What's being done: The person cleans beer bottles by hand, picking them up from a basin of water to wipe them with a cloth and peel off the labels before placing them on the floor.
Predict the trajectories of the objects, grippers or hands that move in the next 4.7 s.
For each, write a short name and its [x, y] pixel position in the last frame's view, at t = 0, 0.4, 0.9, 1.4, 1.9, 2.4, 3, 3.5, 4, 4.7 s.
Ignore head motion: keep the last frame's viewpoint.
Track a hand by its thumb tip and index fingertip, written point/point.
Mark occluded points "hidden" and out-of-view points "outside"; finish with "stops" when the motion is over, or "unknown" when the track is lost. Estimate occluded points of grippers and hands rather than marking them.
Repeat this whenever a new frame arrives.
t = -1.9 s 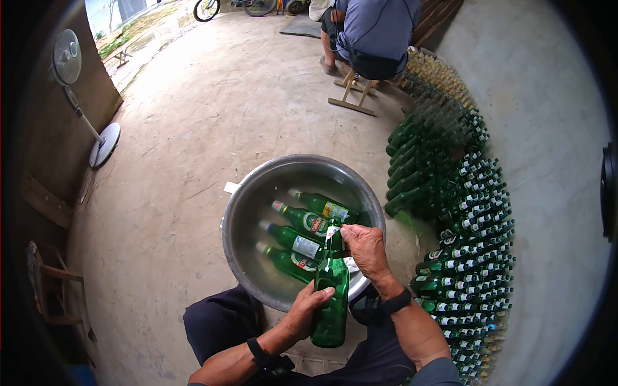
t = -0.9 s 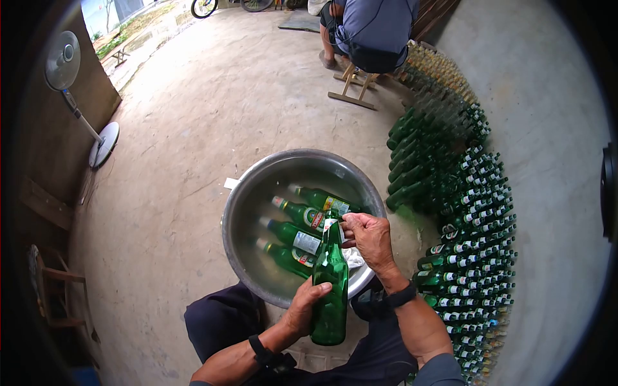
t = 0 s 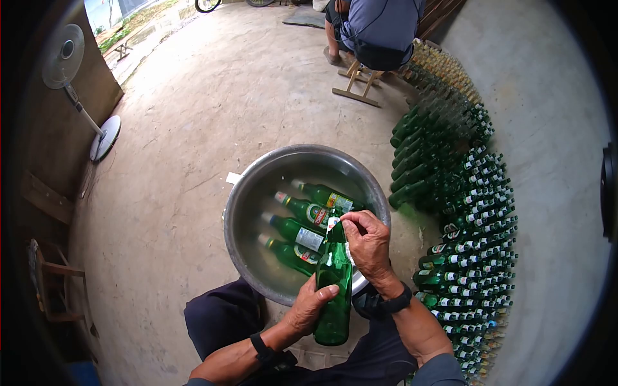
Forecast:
left hand: [334, 283]/[339, 274] [336, 281]/[335, 266] [342, 283]/[333, 268] [339, 282]/[328, 268] [341, 280]/[326, 267] [341, 282]/[326, 270] [331, 277]/[331, 265] [330, 279]/[338, 264] [325, 275]/[333, 263] [325, 274]/[334, 263]
right hand: [345, 220]/[345, 217] [341, 220]/[341, 215] [341, 218]/[344, 219] [345, 214]/[343, 211] [332, 226]/[335, 224] [332, 224]/[337, 223] [337, 219]/[340, 217] [339, 220]/[342, 222] [342, 218]/[342, 222] [340, 224]/[340, 227]

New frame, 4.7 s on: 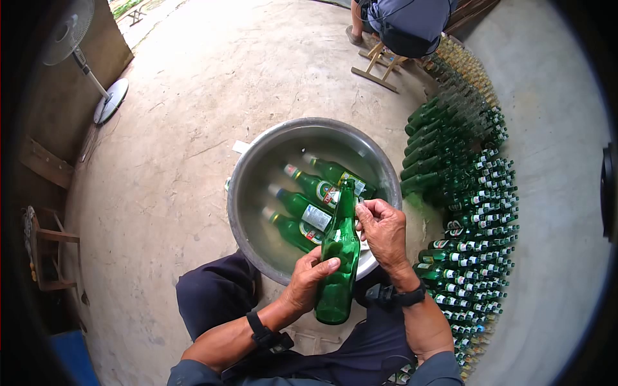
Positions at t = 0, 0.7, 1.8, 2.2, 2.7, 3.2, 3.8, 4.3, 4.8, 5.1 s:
green glass beer bottle: [339, 261] [338, 265] [337, 262] [338, 263] [335, 266] [337, 263] [334, 264] [331, 261] [317, 262] [300, 259]
white paper neck label: [358, 205] [360, 206] [363, 205] [365, 205] [366, 205] [367, 205] [366, 205] [367, 203] [356, 199] [294, 176]
left hand: [336, 258]/[344, 246] [334, 258]/[345, 246] [328, 254]/[345, 247] [324, 250]/[341, 241] [325, 250]/[345, 247] [324, 246]/[346, 242] [325, 249]/[348, 245] [313, 239]/[337, 244] [302, 241]/[326, 249] [283, 243]/[307, 247]
right hand: [357, 205]/[355, 208] [361, 204]/[360, 211] [368, 203]/[367, 210] [370, 205]/[369, 210] [374, 203]/[372, 208] [377, 202]/[376, 207] [377, 202]/[376, 206] [380, 197]/[378, 203] [359, 195]/[359, 201] [298, 169]/[302, 175]

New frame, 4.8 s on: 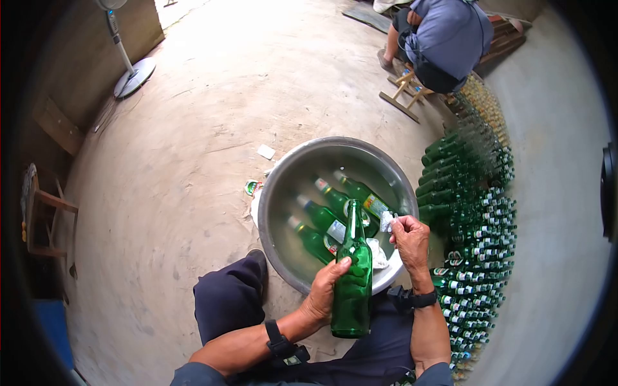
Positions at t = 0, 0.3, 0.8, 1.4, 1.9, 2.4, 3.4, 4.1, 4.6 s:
green glass beer bottle: [353, 274] [337, 271] [301, 253] [304, 253] [338, 267] [355, 271] stops
white paper neck label: [388, 221] [338, 193] [275, 149] hidden hidden hidden hidden hidden hidden
left hand: [344, 254]/[361, 264] [323, 254]/[344, 260] [281, 243]/[308, 241] [280, 239]/[313, 239] [325, 252]/[342, 253] [347, 259]/[360, 257] [351, 262]/[364, 256] [350, 261]/[363, 256] [355, 261]/[364, 255]
right hand: [392, 219]/[390, 224] [343, 187]/[344, 192] [270, 147]/[277, 142] [301, 146]/[305, 162] [349, 208]/[346, 213] [376, 214]/[374, 220] [381, 217]/[378, 224] stops

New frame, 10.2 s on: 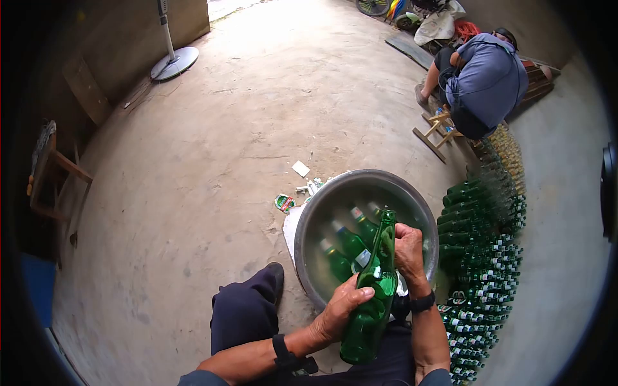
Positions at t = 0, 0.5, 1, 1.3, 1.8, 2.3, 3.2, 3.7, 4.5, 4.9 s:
green glass beer bottle: [375, 289] [362, 273] [370, 285] [372, 283] [376, 290] [382, 304] [398, 309] [397, 305] stops
left hand: [369, 285]/[382, 275] [354, 273]/[369, 261] [364, 281]/[379, 273] [365, 281]/[379, 272] [372, 283]/[384, 273] [386, 293]/[387, 287] [403, 301]/[403, 290] [398, 298]/[402, 293] [401, 298]/[399, 287] [400, 299]/[396, 289]
right hand: [379, 228]/[380, 235] [326, 178]/[326, 175] [334, 183]/[332, 178] [330, 181]/[328, 184] [381, 224]/[377, 229] [405, 261]/[391, 260] [423, 269]/[409, 264] [425, 267]/[424, 256] [418, 273]/[419, 272] [418, 273]/[421, 270]

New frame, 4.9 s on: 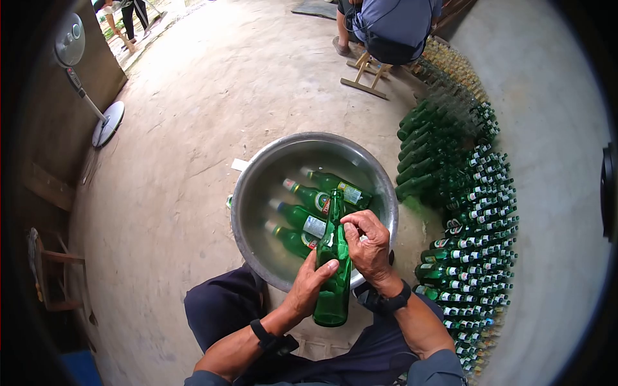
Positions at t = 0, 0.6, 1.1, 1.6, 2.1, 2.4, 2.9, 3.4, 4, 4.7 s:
green glass beer bottle: [333, 264] [321, 257] [324, 258] [322, 258] [324, 261] [327, 260] [342, 269] [337, 268] [327, 261] [346, 269]
white cloth: [354, 245] [354, 245] [354, 245] [354, 245] [354, 235] [353, 229] [350, 211] [353, 208] [335, 219] [370, 199]
left hand: [333, 259]/[336, 248] [317, 248]/[322, 243] [320, 250]/[325, 247] [317, 247]/[321, 247] [326, 250]/[328, 249] [334, 255]/[323, 251] [349, 271]/[344, 261] [343, 267]/[342, 256] [332, 256]/[330, 244] [342, 266]/[347, 257]
right hand: [348, 223]/[347, 219] [386, 195]/[377, 197] [413, 192]/[412, 193] [362, 226]/[364, 218] [350, 244]/[352, 237] [360, 222]/[351, 218] [346, 214]/[345, 206] [348, 208]/[340, 209] [332, 226]/[328, 214] [362, 200]/[358, 194]

